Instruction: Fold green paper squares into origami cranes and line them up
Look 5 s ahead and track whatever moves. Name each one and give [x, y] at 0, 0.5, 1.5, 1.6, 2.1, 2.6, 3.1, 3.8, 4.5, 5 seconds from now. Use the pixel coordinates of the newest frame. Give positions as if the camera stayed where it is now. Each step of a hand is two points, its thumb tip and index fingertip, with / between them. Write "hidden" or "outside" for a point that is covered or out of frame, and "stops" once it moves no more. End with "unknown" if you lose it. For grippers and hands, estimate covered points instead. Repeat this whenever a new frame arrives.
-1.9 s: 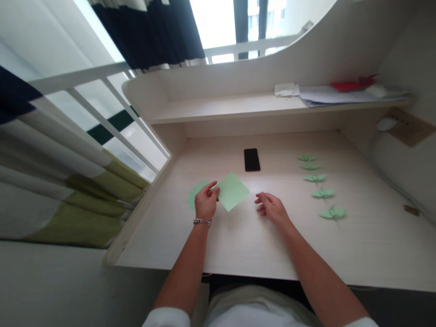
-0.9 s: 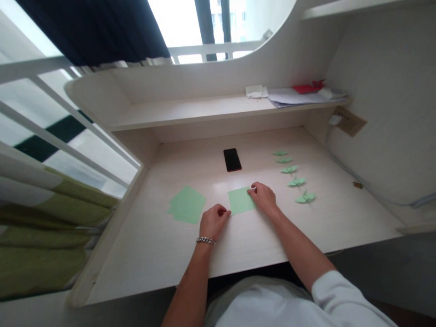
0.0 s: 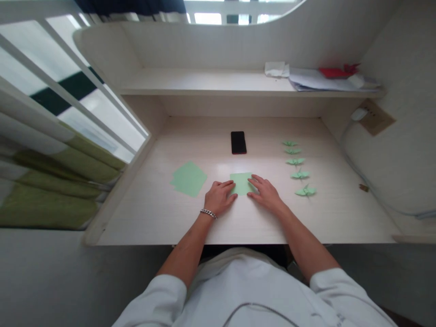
green paper square: [242, 183] [241, 187] [241, 177] [239, 173] [240, 168] [241, 172] [242, 176] stops
left hand: [236, 195]/[236, 185] [235, 193]/[237, 192] [238, 187]/[232, 170] [237, 178]/[237, 175] [235, 169]/[231, 167] [237, 171]/[235, 172] stops
right hand: [250, 194]/[248, 180] [248, 202]/[247, 187] [253, 179]/[249, 177] [249, 176]/[246, 175] [248, 167]/[251, 164] [249, 170]/[250, 168] [248, 172]/[247, 171] stops

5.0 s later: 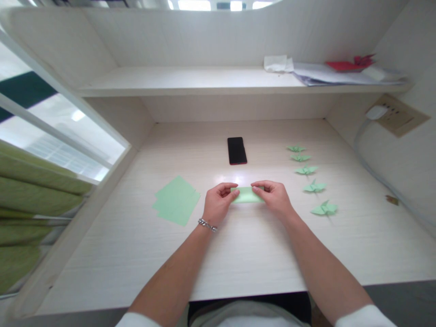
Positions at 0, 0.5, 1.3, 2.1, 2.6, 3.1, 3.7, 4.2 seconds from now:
left hand: [240, 193]/[238, 186] [239, 191]/[237, 187] [239, 190]/[237, 187] [242, 195]/[241, 193] [246, 196]/[243, 192] [242, 195]/[238, 195] [247, 195]/[244, 200] [238, 190]/[233, 202]
right hand: [254, 189]/[251, 187] [253, 190]/[252, 186] [254, 190]/[252, 185] [251, 195]/[248, 197] [252, 194]/[249, 197] [254, 192]/[252, 194] [251, 191]/[249, 194] [256, 187]/[255, 190]

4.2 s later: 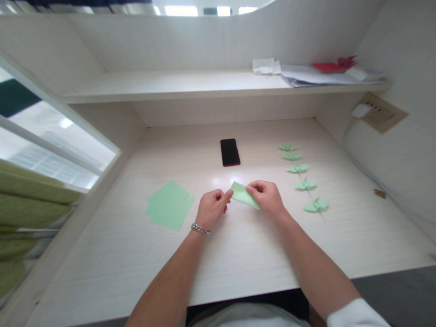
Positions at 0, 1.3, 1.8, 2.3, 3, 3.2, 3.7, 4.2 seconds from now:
green paper square: [243, 194] [239, 193] [240, 191] [243, 189] [235, 186] [234, 185] [231, 182] [234, 191]
left hand: [231, 192]/[226, 204] [244, 197]/[238, 209] [247, 199]/[243, 210] [251, 203]/[248, 215] [243, 196]/[241, 202] [241, 194]/[239, 201] [237, 192]/[237, 197] [236, 193]/[235, 193]
right hand: [249, 188]/[248, 190] [246, 186]/[244, 187] [247, 184]/[246, 186] [248, 183]/[247, 184] [255, 176]/[248, 184] [245, 187]/[246, 192] [242, 192]/[243, 192] [247, 186]/[247, 187]

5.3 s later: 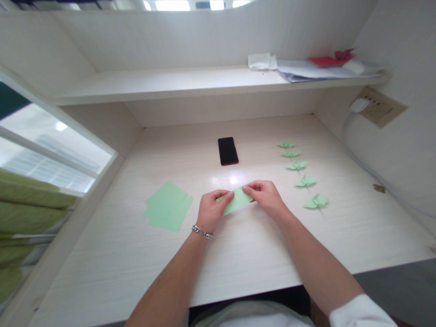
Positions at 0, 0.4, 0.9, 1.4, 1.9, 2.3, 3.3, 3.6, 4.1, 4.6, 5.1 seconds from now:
green paper square: [236, 200] [237, 203] [235, 206] [235, 204] [233, 199] [231, 197] [231, 200] [235, 199] [248, 203] [237, 198] [239, 200]
left hand: [233, 194]/[233, 195] [235, 197]/[235, 198] [236, 194]/[235, 195] [234, 191]/[233, 192] [230, 189]/[229, 190] [228, 187]/[226, 189] [221, 188]/[220, 188] [225, 188]/[224, 189] [227, 204]/[227, 206] [228, 190]/[227, 193] [236, 200]/[233, 197]
right hand: [244, 189]/[243, 191] [244, 191]/[243, 194] [237, 194]/[238, 193] [238, 187]/[242, 190] [238, 187]/[239, 192] [233, 191]/[236, 194] [250, 197]/[245, 200] [244, 192]/[242, 192] [251, 192]/[251, 195] [246, 193]/[247, 195] [242, 195]/[244, 200]

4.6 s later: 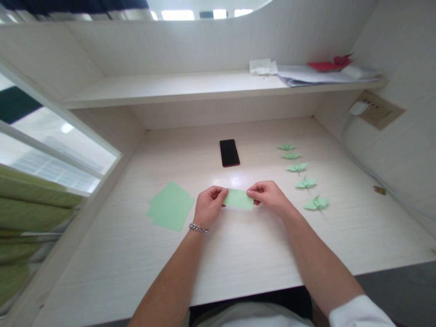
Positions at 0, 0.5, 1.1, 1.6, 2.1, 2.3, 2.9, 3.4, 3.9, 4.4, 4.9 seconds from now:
green paper square: [238, 199] [240, 200] [239, 204] [231, 211] stops
left hand: [229, 190]/[228, 193] [237, 200]/[234, 198] [239, 203]/[237, 200] [234, 201]/[234, 197] [235, 202]/[237, 201] [235, 202]/[234, 197] [239, 206]/[236, 197] [235, 203]/[235, 194] [237, 203]/[235, 195] [236, 202]/[236, 198] [235, 201]/[235, 196]
right hand: [247, 194]/[248, 196] [243, 195]/[245, 200] [243, 195]/[244, 188] [241, 201]/[237, 197] [240, 200]/[236, 200] [239, 204]/[236, 200] [240, 201]/[236, 199] [239, 204]/[236, 200] stops

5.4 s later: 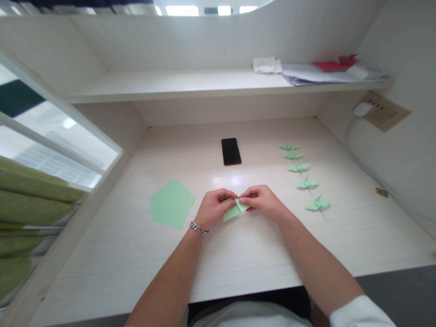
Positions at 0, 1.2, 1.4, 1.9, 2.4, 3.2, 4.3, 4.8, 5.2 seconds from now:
green paper square: [235, 210] [232, 208] [231, 203] [231, 200] [234, 205] stops
right hand: [239, 202]/[240, 201] [239, 204]/[238, 200] [240, 202]/[239, 198] [241, 202]/[240, 195] [242, 197]/[244, 187] [243, 195]/[246, 188] [243, 192]/[245, 188] [245, 189]/[245, 184] [245, 191]/[245, 185]

